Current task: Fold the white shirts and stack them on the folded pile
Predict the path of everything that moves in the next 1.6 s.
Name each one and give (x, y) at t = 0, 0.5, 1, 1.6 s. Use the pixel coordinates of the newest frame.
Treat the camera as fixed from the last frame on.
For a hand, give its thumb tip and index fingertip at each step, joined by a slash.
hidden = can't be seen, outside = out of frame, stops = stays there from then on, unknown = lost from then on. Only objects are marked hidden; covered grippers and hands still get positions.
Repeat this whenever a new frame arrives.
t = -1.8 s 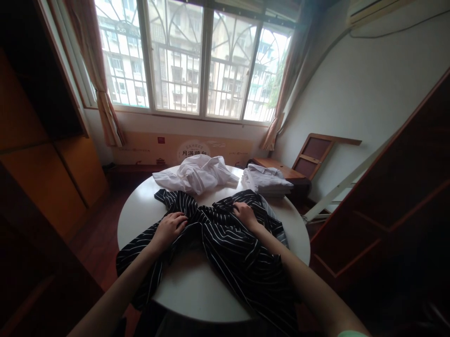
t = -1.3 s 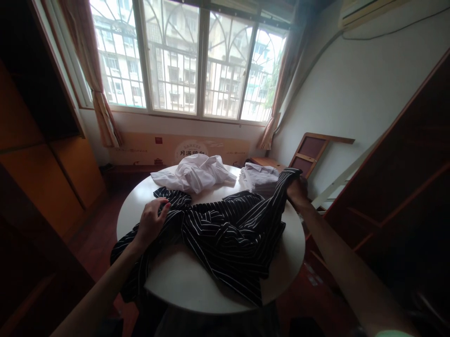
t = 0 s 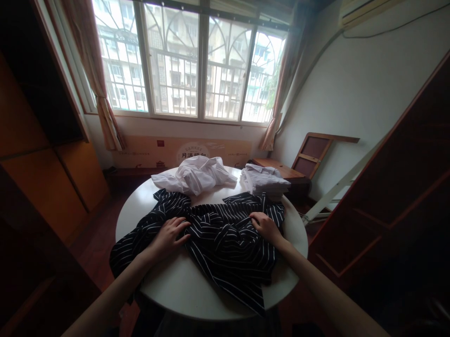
left hand: (189, 235)/(191, 225) (190, 244)/(192, 226) (184, 219)/(185, 222) (197, 236)/(195, 226)
right hand: (253, 219)/(247, 219) (254, 220)/(249, 220) (247, 228)/(242, 223) (230, 247)/(226, 247)

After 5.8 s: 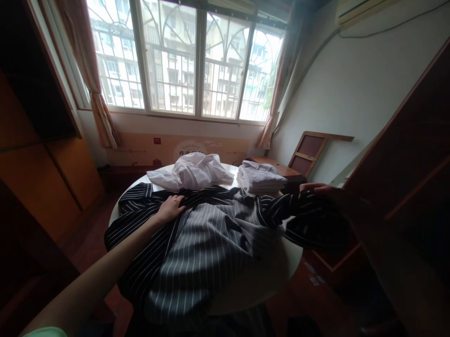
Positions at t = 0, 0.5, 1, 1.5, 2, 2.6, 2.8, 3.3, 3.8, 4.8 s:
black shirt with white stripes: (204, 242) (207, 247) (211, 221) (203, 220) (211, 226) (213, 224) (213, 224) (216, 227) (210, 215) (220, 211)
right hand: (298, 183)/(299, 195) (238, 212)/(245, 213) (240, 161)/(244, 162) (216, 163)/(219, 166) (251, 212)/(253, 209) (253, 211)/(260, 213) (258, 207)/(259, 211) (287, 225)/(286, 226) (261, 239)/(251, 234) (237, 173)/(235, 170)

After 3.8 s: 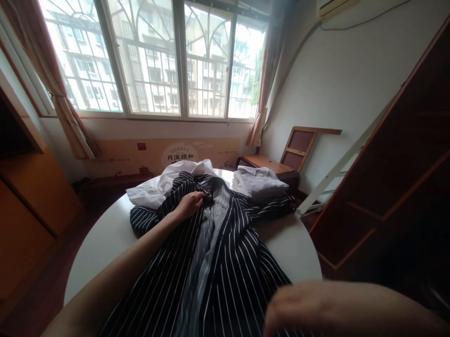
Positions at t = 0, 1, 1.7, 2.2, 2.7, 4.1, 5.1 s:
black shirt with white stripes: (207, 255) (219, 238) (215, 231) (213, 236) (215, 242) (208, 237) (211, 241)
left hand: (203, 200)/(207, 199) (204, 205)/(202, 209) (207, 212)/(206, 217) (208, 214)/(207, 220) (211, 205)/(211, 210) (200, 203)/(202, 202) (198, 204)/(202, 201)
right hand: (292, 322)/(269, 298) (234, 186)/(232, 182) (217, 203)/(210, 202) (219, 207)/(214, 205) (212, 195)/(207, 196) (212, 202)/(209, 202) (209, 203)/(205, 203)

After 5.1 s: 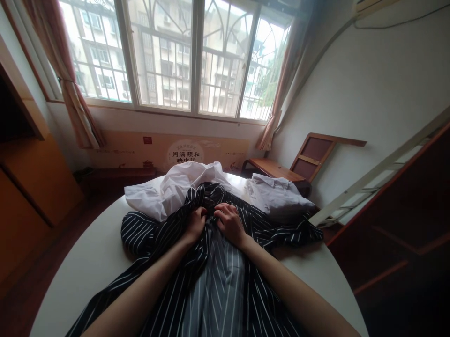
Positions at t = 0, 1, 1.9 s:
black shirt with white stripes: (218, 267) (213, 312) (212, 313)
left hand: (205, 217)/(209, 214) (209, 232)/(210, 229) (213, 231)/(209, 227)
right hand: (219, 219)/(213, 217) (215, 233)/(209, 233) (212, 233)/(208, 231)

